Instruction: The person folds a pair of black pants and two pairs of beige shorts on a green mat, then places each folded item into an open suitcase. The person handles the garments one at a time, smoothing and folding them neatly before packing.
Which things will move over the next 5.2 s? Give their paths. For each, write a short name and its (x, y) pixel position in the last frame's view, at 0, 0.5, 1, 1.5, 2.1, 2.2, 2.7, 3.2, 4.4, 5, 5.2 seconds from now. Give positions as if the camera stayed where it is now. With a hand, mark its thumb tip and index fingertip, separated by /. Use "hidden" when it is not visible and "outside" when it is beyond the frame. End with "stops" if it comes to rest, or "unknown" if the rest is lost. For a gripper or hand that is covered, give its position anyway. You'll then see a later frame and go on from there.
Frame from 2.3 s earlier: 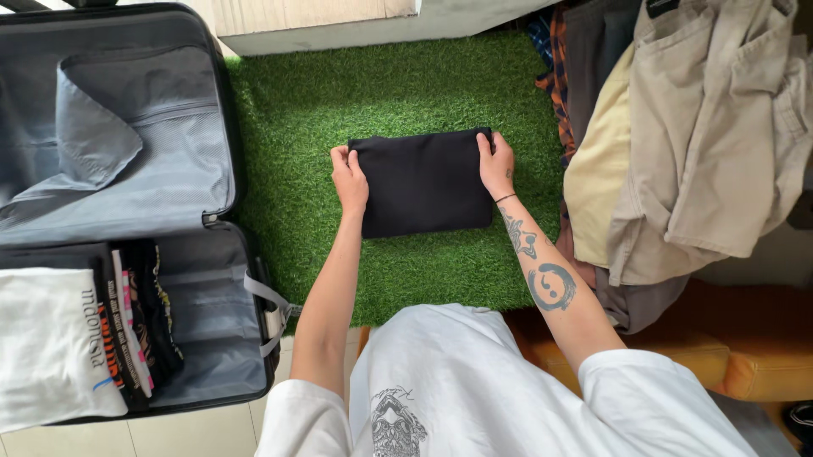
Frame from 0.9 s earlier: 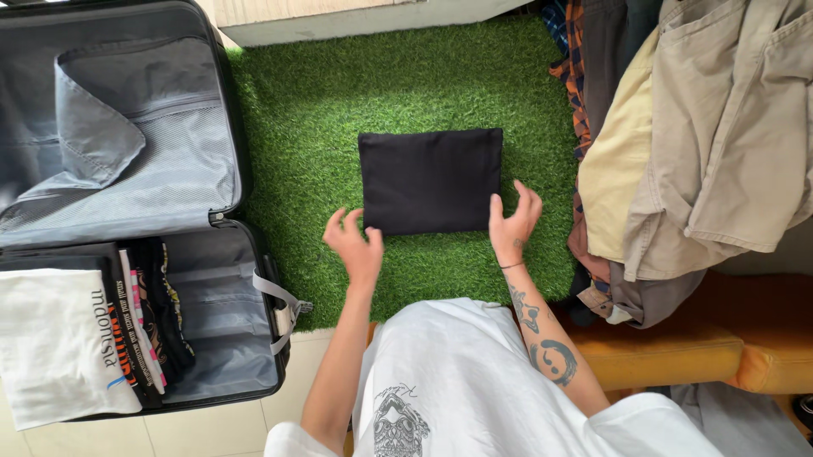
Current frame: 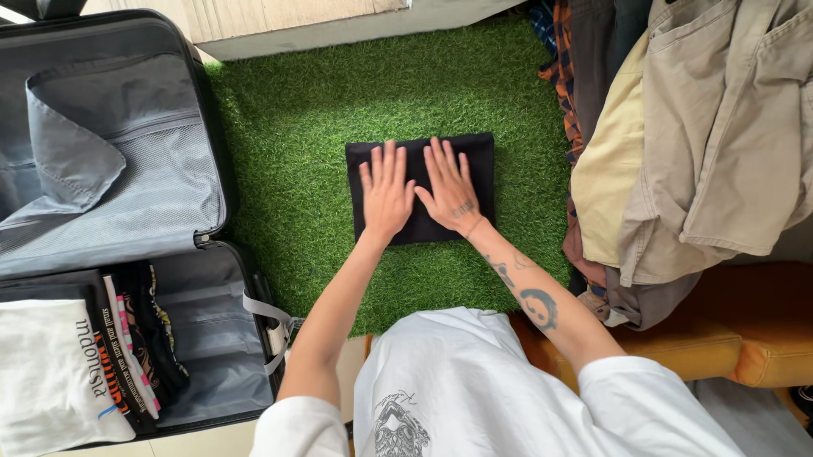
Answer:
folded black garment: (422, 189) (422, 189) (422, 189) (430, 192) (422, 218) stops
left hand: (412, 181)/(398, 149) (356, 150)/(336, 124) (394, 225)/(376, 197) (379, 244)/(366, 241) (367, 272)/(361, 272) (368, 271)/(363, 273) (358, 271)/(351, 268) (411, 241)/(391, 208) (379, 204)/(348, 177) (371, 240)/(352, 236) (378, 238)/(360, 233)
right hand: (419, 188)/(434, 146) (478, 138)/(501, 105) (432, 230)/(440, 191) (485, 223)/(503, 215) (487, 184)/(502, 172) (482, 163)/(495, 148) (486, 173)/(494, 161) (429, 233)/(438, 196) (455, 177)/(474, 149) (473, 220)/(495, 212) (472, 217)/(486, 206)

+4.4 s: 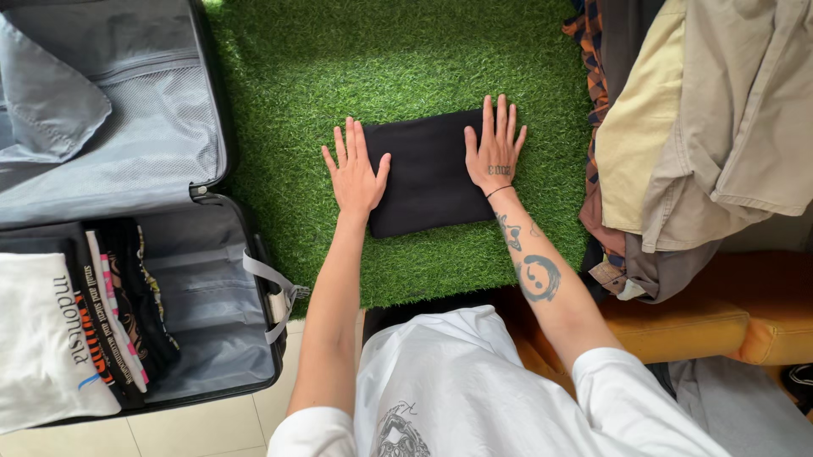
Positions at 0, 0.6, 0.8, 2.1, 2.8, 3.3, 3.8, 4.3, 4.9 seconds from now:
folded black garment: (428, 173) (431, 173) (429, 176) (153, 439) (21, 406) outside (5, 415) (45, 398) (29, 417)
left hand: (386, 154)/(353, 122) (376, 192)/(355, 188) (383, 192)/(362, 188) outside (86, 438)/(84, 433) (107, 369)/(7, 405) (112, 356)/(24, 383) (158, 360)/(74, 350) (146, 367)/(65, 358)
right hand: (468, 129)/(489, 98) (484, 177)/(506, 170) (483, 172)/(497, 164) (173, 340)/(143, 316) (2, 310)/outside (67, 399)/outside (62, 376)/outside (168, 288)/(148, 292) (153, 296)/(127, 299)

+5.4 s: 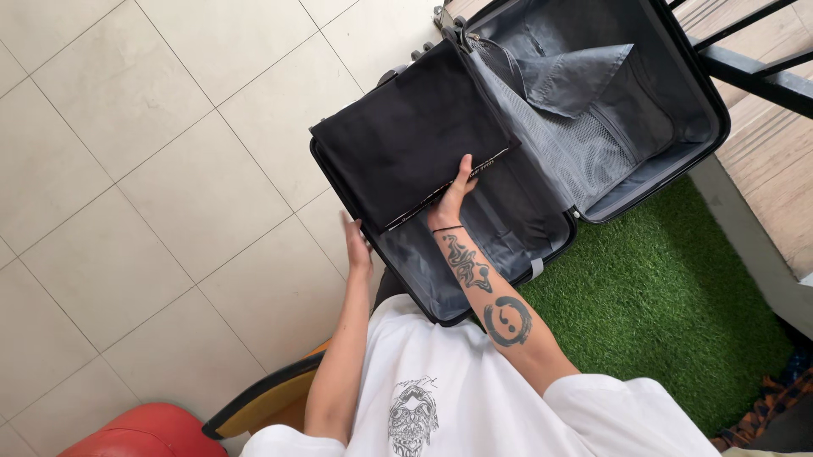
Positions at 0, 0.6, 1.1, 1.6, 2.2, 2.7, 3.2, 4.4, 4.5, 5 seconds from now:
folded black garment: (410, 135) (412, 134) (418, 130) (420, 118) stops
left hand: (357, 219)/(339, 206) (382, 233)/(356, 205) (422, 177)/(379, 136) (436, 196)/(399, 134) (358, 130)/(331, 107) (380, 195)/(367, 162) (511, 334)/(524, 326) (496, 334)/(496, 329) (500, 332)/(497, 327) (501, 320)/(494, 318)
right hand: (471, 159)/(474, 161) (471, 156)/(467, 155) (444, 125)/(465, 78) (403, 152)/(395, 106) (418, 132)/(438, 88) (497, 250)/(506, 236) (520, 357)/(542, 342) (611, 411)/(613, 406) (669, 448)/(673, 444) outside

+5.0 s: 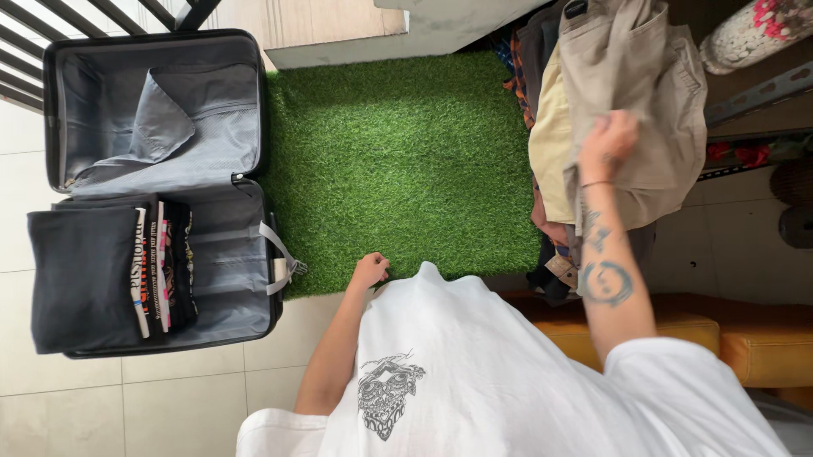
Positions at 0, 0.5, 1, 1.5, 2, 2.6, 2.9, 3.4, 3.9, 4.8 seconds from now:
grey-beige shorts: (633, 114) (462, 201) (439, 212) (421, 212) (421, 223) (412, 216) (392, 154) (377, 132) (401, 166) (394, 127)
left hand: (387, 259)/(388, 264) (392, 209)/(382, 201) (362, 229)/(364, 219) (357, 260)/(345, 254) (356, 191)/(346, 160) (355, 160)/(347, 153) (316, 103)/(296, 94) (297, 201)/(288, 186) (316, 74)/(304, 60) (318, 195)/(303, 185)
right hand: (600, 118)/(606, 116) (409, 235)/(409, 228) (478, 207)/(501, 188) (490, 238)/(503, 234) (485, 186)/(488, 154) (477, 165)/(481, 157) (489, 83)/(496, 72) (534, 157)/(520, 142) (489, 67)/(500, 64) (377, 224)/(384, 185)

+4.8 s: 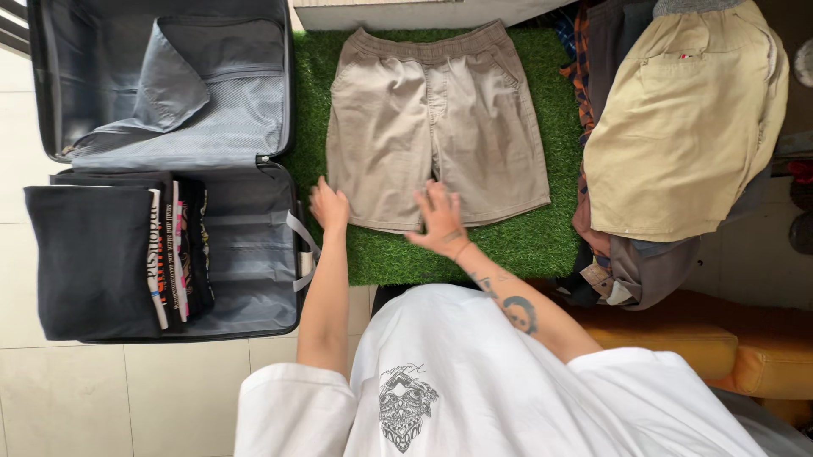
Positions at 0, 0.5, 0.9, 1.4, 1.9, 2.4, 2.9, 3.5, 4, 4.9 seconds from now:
grey-beige shorts: (434, 127) (431, 138) (432, 129) (466, 125) (484, 120) (479, 126) (454, 178) (459, 72) (428, 142) (424, 162)
left hand: (342, 192)/(324, 180) (355, 214)/(351, 202) (330, 128)/(338, 130) (401, 58)/(382, 53) (514, 120)/(511, 107) (449, 171)/(436, 163) (407, 236)/(407, 232) (374, 23)/(364, 9) (389, 226)/(372, 218) (369, 187)/(363, 188)
right hand: (409, 233)/(419, 191) (368, 238)/(366, 205) (364, 217)/(361, 202) (471, 195)/(468, 197) (543, 208)/(549, 205) (520, 153)/(539, 149) (487, 237)/(487, 238) (562, 15)/(548, 19) (471, 217)/(472, 217) (408, 155)/(402, 133)

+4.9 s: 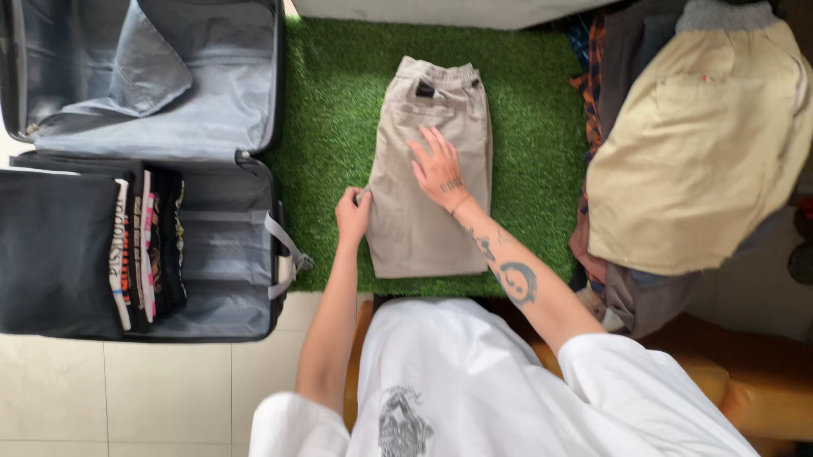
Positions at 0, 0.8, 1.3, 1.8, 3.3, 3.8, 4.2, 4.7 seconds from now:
grey-beige shorts: (429, 171) (427, 157) (439, 168) (444, 174) (445, 140) (446, 146) stops
left hand: (369, 192)/(363, 192) (361, 190)/(356, 198) (386, 196)/(378, 190) (378, 236)/(406, 213) (389, 183)/(389, 190) (400, 189)/(389, 187) (394, 183)/(396, 189) (410, 212)/(396, 185)
right hand: (413, 164)/(408, 141) (380, 127)/(377, 93) (408, 284)/(421, 241) (482, 284)/(471, 248) (500, 182)/(500, 193) (490, 184)/(502, 186) (487, 178)/(498, 180) (486, 206)/(504, 186)

